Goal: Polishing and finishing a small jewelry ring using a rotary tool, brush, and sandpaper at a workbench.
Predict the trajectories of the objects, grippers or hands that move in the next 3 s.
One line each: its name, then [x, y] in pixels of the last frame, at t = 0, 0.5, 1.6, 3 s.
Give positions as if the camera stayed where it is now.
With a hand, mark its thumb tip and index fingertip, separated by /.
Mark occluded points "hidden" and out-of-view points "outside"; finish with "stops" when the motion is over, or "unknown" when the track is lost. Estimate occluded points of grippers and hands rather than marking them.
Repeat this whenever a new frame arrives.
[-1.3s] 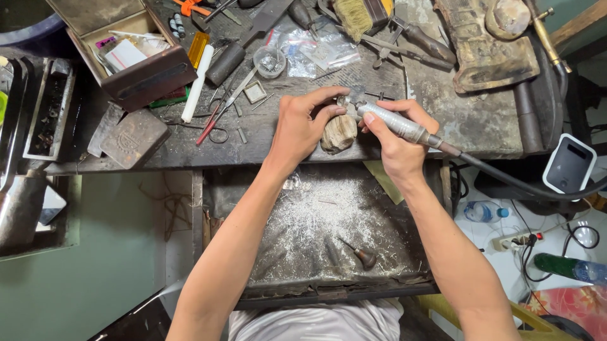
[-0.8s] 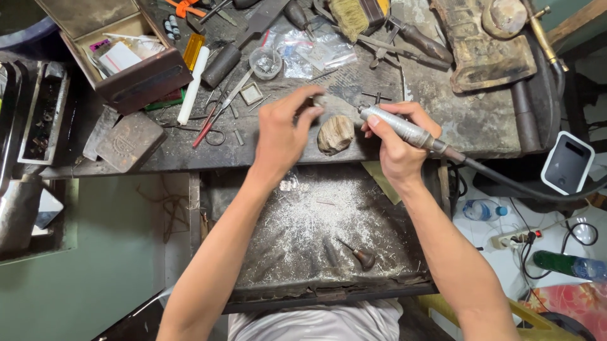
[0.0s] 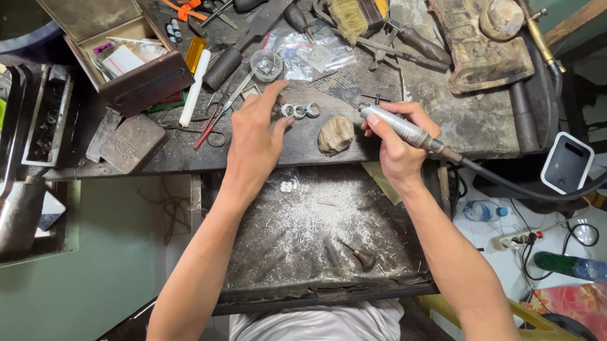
silver rotary tool handpiece: [402, 128] [400, 127] [361, 155] [351, 152]
left hand: [290, 122]/[288, 85] [288, 120]/[274, 94] [340, 158]/[342, 135] [312, 141]/[313, 129]
right hand: [370, 115]/[381, 108] [369, 115]/[380, 109] [375, 140]/[358, 154] [374, 95]/[370, 91]

